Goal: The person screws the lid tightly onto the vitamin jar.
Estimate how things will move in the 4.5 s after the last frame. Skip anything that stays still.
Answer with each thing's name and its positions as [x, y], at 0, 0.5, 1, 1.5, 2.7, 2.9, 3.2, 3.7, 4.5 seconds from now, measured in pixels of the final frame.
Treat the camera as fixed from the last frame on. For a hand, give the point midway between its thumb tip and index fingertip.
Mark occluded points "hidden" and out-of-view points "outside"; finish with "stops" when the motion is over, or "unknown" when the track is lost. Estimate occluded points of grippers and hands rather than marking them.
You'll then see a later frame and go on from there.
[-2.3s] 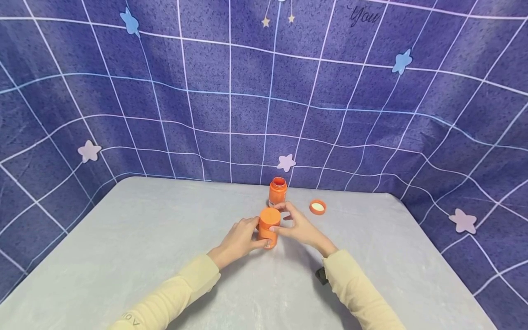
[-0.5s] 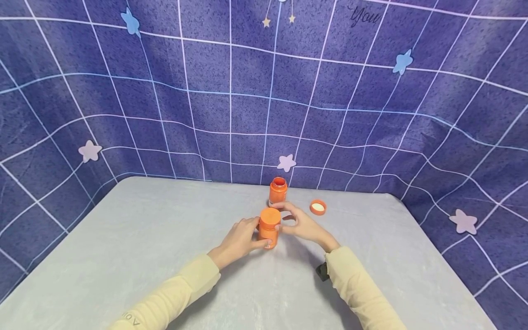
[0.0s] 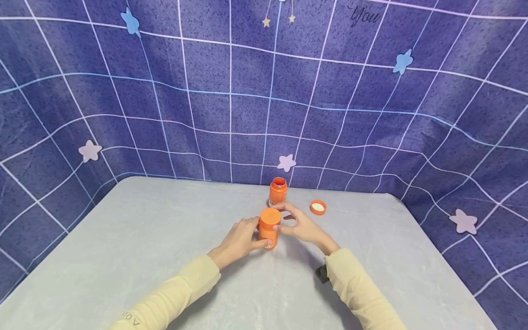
orange vitamin jar: [268, 234] [268, 234] [268, 234] [268, 234] [264, 232] [260, 229] [252, 224] [239, 218] [229, 213]
orange jar lid: [270, 216] [270, 217] [270, 217] [270, 217] [266, 215] [261, 213] [252, 208] [239, 201] [229, 197]
left hand: [263, 234] [263, 234] [263, 234] [262, 235] [258, 232] [253, 230] [244, 225] [232, 219] [222, 214]
right hand: [268, 219] [268, 219] [267, 219] [267, 219] [272, 217] [280, 213] [291, 207] [307, 206] [317, 206]

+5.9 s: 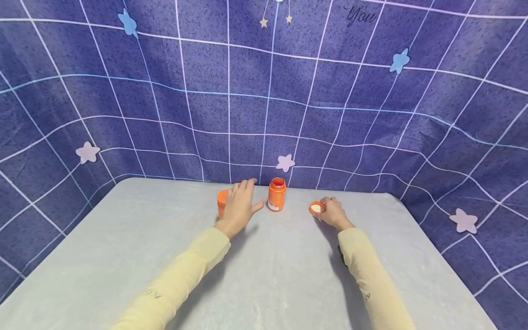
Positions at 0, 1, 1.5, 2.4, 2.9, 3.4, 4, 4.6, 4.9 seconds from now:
orange vitamin jar: [276, 196] [276, 196] [276, 196] [278, 195] [276, 199] [275, 206] [274, 214] [273, 221] [271, 225]
orange jar lid: [317, 208] [314, 205] [311, 204] [311, 209] [310, 207] [308, 206] [300, 206] [296, 207] [294, 209]
left hand: [255, 191] [265, 188] [267, 187] [271, 192] [270, 195] [269, 201] [267, 208] [266, 215] [264, 218]
right hand: [312, 209] [310, 205] [305, 207] [305, 211] [306, 208] [303, 207] [295, 208] [289, 207] [289, 209]

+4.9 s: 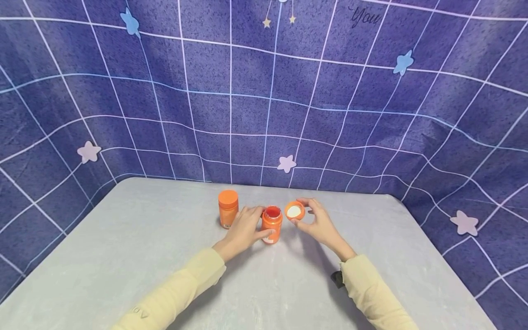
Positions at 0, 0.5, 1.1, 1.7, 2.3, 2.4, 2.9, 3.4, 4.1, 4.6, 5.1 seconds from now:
orange jar lid: [295, 212] [291, 213] [289, 214] [289, 214] [287, 212] [287, 212] [282, 210] [276, 211] [272, 215] stops
left hand: [265, 220] [263, 223] [263, 224] [262, 233] stops
right hand: [289, 211] [287, 214] [284, 214] [284, 214] [281, 212] [280, 212] [279, 211] [273, 213] [268, 217] [267, 218] [269, 214]

